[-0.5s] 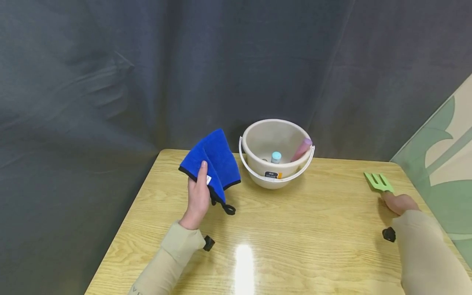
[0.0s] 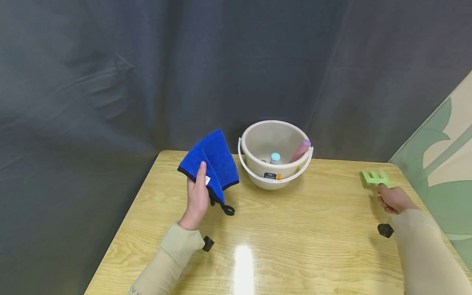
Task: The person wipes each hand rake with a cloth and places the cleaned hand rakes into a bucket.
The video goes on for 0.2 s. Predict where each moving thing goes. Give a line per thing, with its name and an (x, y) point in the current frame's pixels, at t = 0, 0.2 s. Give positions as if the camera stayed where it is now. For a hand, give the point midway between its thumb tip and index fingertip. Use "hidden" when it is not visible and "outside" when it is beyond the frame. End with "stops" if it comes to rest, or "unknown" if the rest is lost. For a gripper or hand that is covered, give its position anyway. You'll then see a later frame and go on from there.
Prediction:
light green hand rake: (380, 182) (376, 171)
right hand: (384, 193) (382, 182)

